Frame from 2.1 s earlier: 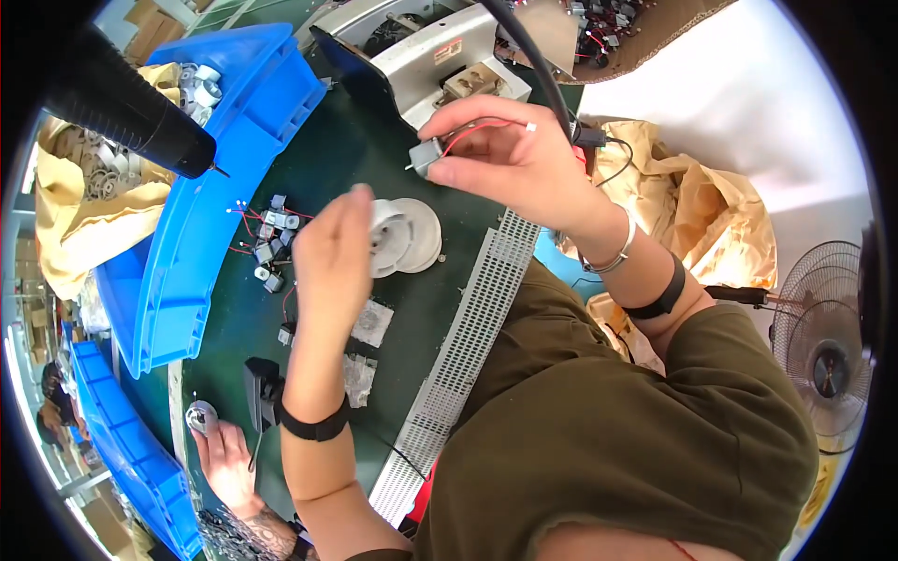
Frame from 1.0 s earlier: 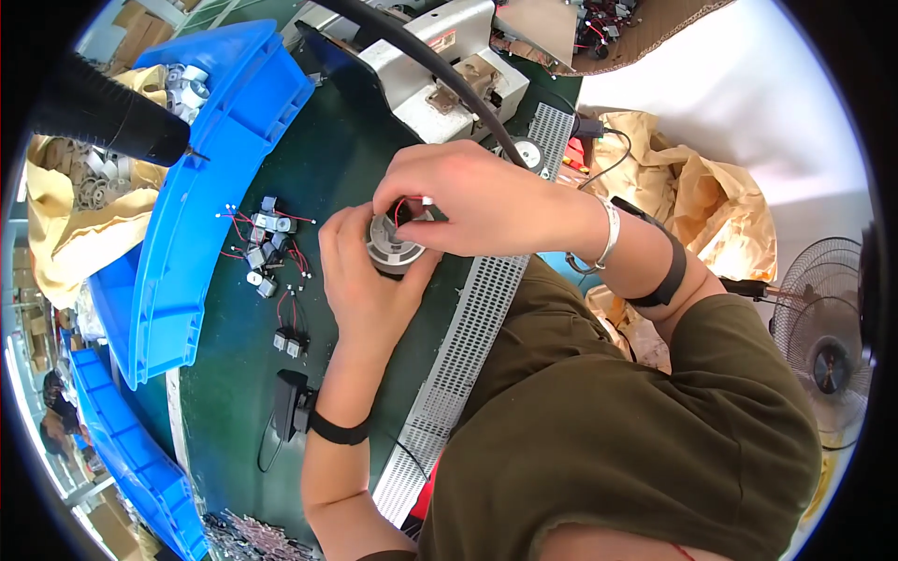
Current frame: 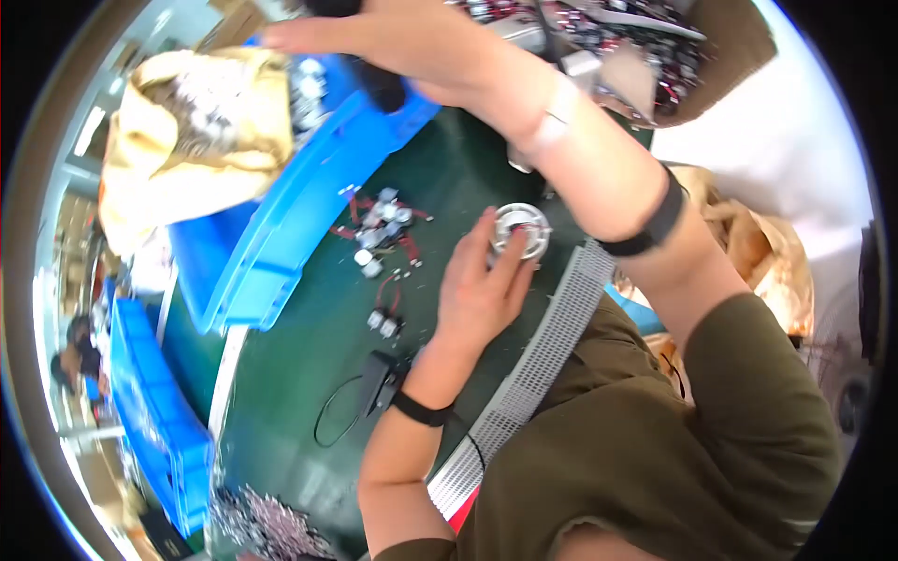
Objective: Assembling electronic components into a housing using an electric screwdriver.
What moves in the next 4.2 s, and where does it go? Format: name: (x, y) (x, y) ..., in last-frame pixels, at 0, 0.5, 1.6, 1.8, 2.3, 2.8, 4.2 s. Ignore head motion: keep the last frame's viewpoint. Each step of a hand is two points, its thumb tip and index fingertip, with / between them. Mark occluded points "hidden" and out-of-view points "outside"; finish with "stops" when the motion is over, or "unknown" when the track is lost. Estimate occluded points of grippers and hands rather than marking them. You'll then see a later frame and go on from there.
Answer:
black electric screwdriver: (362, 49) (617, 60) (637, 87) (635, 90) (623, 88) (605, 130) (559, 102)
round white plastic housing: (519, 233) (500, 239) (505, 240) (502, 241) (502, 242) (510, 237) (513, 230)
small motor with red and black wires: (521, 231) (500, 239) (502, 240) (501, 241) (500, 242) (508, 236) (511, 227)
left hand: (523, 265)/(522, 234) (506, 268)/(502, 235) (509, 271)/(505, 237) (507, 272)/(503, 238) (507, 272)/(505, 237) (512, 264)/(510, 234) (520, 258)/(512, 224)
right hand: (266, 49)/outside (579, 41)/(587, 8) (611, 53)/(619, 36) (605, 67)/(611, 50) (596, 69)/(602, 40) (560, 109)/(569, 90) (509, 154)/(500, 137)

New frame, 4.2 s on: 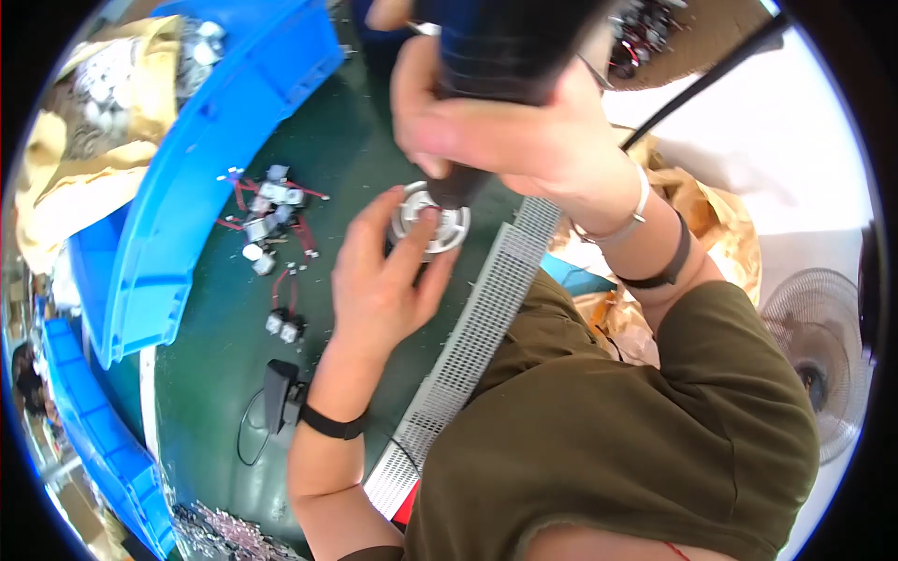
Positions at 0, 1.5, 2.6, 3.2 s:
black electric screwdriver: (498, 63) (372, 10) (172, 9) (172, 9)
round white plastic housing: (431, 219) (183, 452) hidden hidden
small motor with red and black wires: (429, 216) (182, 451) hidden hidden
small motor with red and black wires: hidden (266, 266) (258, 301) (341, 301)
left hand: (441, 251)/(429, 214) (280, 262)/(251, 253) (286, 311)/(218, 307) (356, 312)/(325, 291)
right hand: (414, 142)/(402, 117) (322, 30)/outside (296, 285)/(263, 265) (375, 313)/(344, 273)

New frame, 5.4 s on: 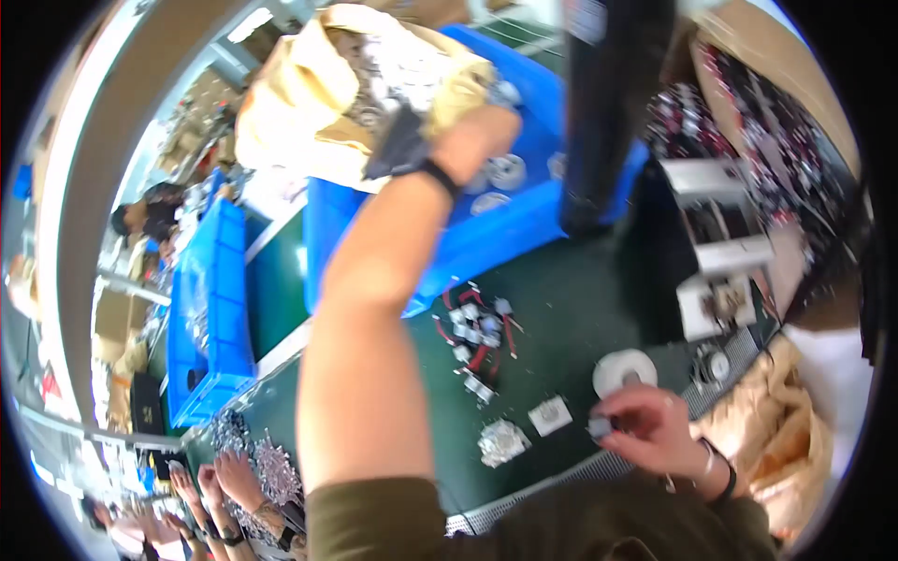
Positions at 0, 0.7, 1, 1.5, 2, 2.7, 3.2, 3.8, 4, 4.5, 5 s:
black electric screwdriver: (612, 91) (612, 91) (612, 91) (612, 91) (612, 91) (627, 44) (767, 239) (779, 233) (784, 249) (796, 262) (796, 270)
small motor with red and black wires: (600, 426) (641, 425) (685, 382) (671, 378) (650, 385) (642, 378) (637, 373) (649, 378) stops
round white plastic housing: hidden (475, 97) (570, 364) (631, 370) (631, 372) (648, 367) (628, 365) stops
left hand: (504, 136)/(513, 134) (479, 109)/(476, 84) (541, 385)/(531, 346) (618, 393)/(621, 364) (637, 384)/(634, 331) (649, 396)/(653, 362) (623, 384)/(632, 362) (615, 390)/(628, 366) (614, 391)/(627, 367) unknown
right hand: (601, 445)/(600, 413) (639, 439)/(645, 408) (664, 390)/(675, 355) (655, 373)/(661, 346) (632, 382)/(645, 366) (571, 56)/(542, 36) (791, 216)/(801, 188) (785, 268)/(792, 225) (778, 282)/(793, 235) (792, 280)/(805, 242) (785, 292)/(799, 252)

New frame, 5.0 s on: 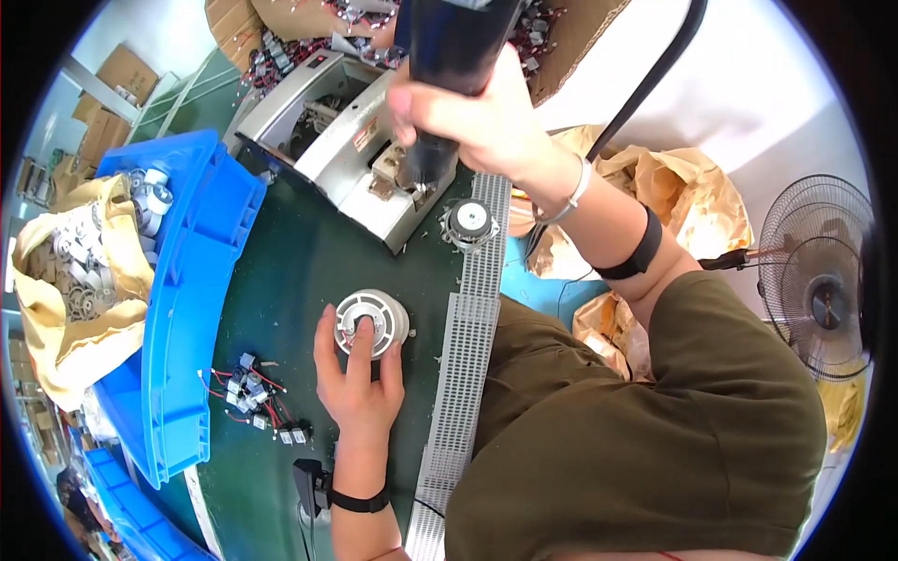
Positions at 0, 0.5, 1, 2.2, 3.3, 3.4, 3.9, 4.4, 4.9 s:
black electric screwdriver: (452, 67) (289, 300) (330, 237) (217, 242) (61, 280) stops
small motor with red and black wires: (363, 323) (373, 311) (371, 314) (218, 430) (241, 520) stops
round white plastic housing: (365, 324) (369, 317) (368, 320) (215, 438) (242, 526) stops
small motor with red and black wires: hidden hidden hidden hidden (211, 370) (222, 381) (273, 338) (318, 321) (331, 247)
round white plastic housing: hidden hidden hidden hidden hidden hidden (85, 283) (72, 271) (347, 336)
left hand: (383, 342)/(365, 317) (400, 333)/(371, 317) (396, 332)/(369, 315) (251, 430)/(203, 431) (193, 378)/(195, 368) (197, 382)/(198, 371) (80, 289)/(76, 279) (92, 282)/(67, 276) (365, 368)/(324, 298)
right hand: (390, 99)/(379, 49) (374, 155)/(324, 136) (297, 269)/(252, 172) (227, 136)/(232, 159) (251, 396)/(212, 361) (242, 396)/(209, 369) (292, 356)/(270, 350) (335, 338)/(307, 292) (351, 265)/(327, 220)

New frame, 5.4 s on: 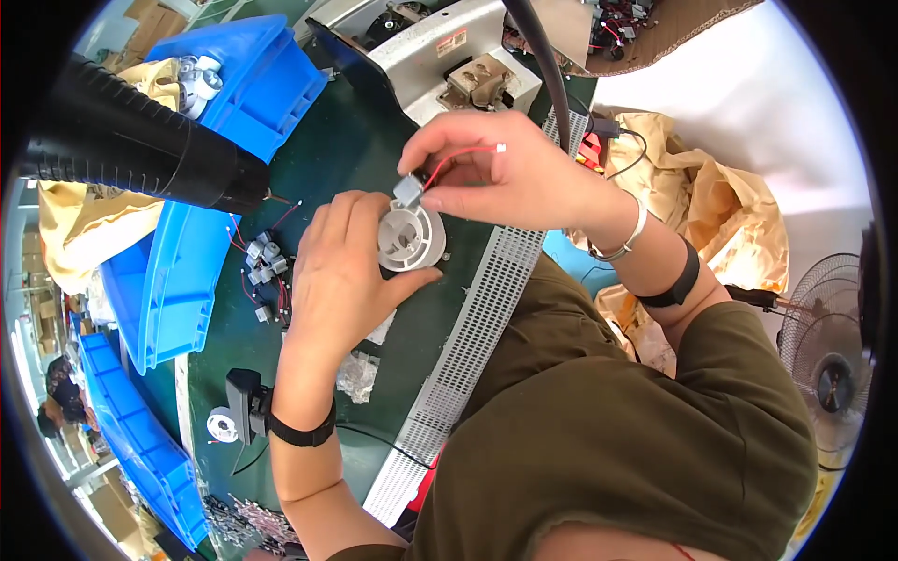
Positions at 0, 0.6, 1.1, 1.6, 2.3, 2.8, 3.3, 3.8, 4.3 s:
black electric screwdriver: (140, 143) (140, 143) (140, 143) (116, 86) outside (516, 7) (440, 67) (425, 97) (440, 101)
small motor with red and black wires: (408, 189) (363, 250) (364, 264) (389, 247) (410, 226) (410, 227) (397, 234) (385, 243) (383, 243)
round white plastic housing: (404, 236) (397, 254) (373, 260) (389, 249) (412, 226) (411, 227) (398, 234) (386, 244) (386, 244)
left hand: (417, 267)/(387, 207) (441, 245)/(377, 210) (439, 258)/(372, 202) (437, 271)/(423, 236) (422, 266)/(401, 234) (413, 263)/(395, 234) (429, 256)/(401, 237) stops
right hand: (429, 209)/(405, 174) (409, 218)/(397, 185) (426, 243)/(404, 221) unknown

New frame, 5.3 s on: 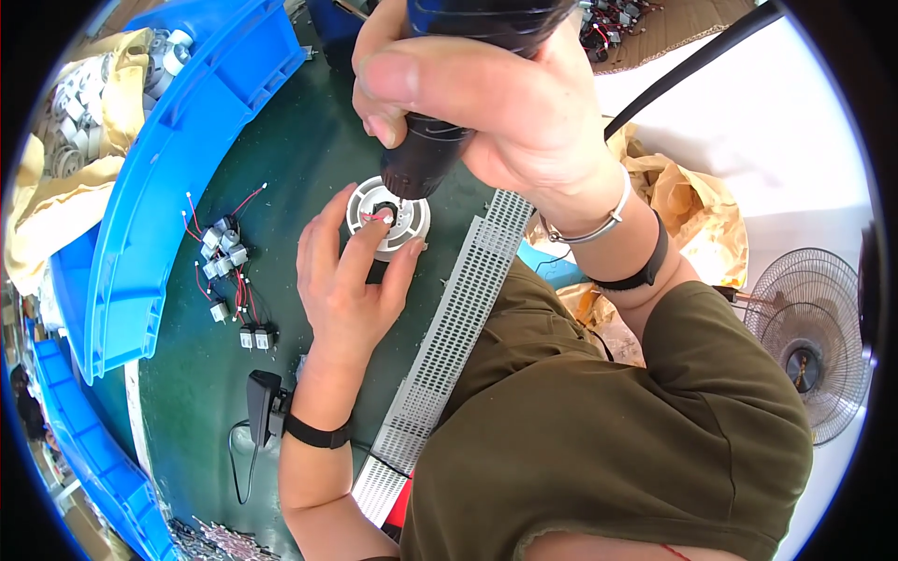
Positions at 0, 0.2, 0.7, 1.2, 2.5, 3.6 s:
black electric screwdriver: (463, 70) (462, 73) (406, 76) (426, 49) hidden hidden
small motor with red and black wires: (386, 215) (386, 214) (386, 214) (367, 248) (143, 479) hidden
round white plastic housing: (387, 216) (388, 215) (388, 217) (368, 252) (143, 481) hidden
small motor with red and black wires: hidden hidden hidden hidden (265, 342) (385, 201)
left hand: (410, 241)/(384, 219) (412, 243)/(385, 218) (412, 242)/(385, 219) (416, 234)/(389, 208) (277, 323)/(253, 327) (218, 288)/(198, 243)
right hand: (351, 101)/(371, 88) (351, 111)/(385, 86) (319, 136)/(318, 6) (324, 132)/(325, 126) (265, 347)/(252, 337) (402, 223)/(377, 170)

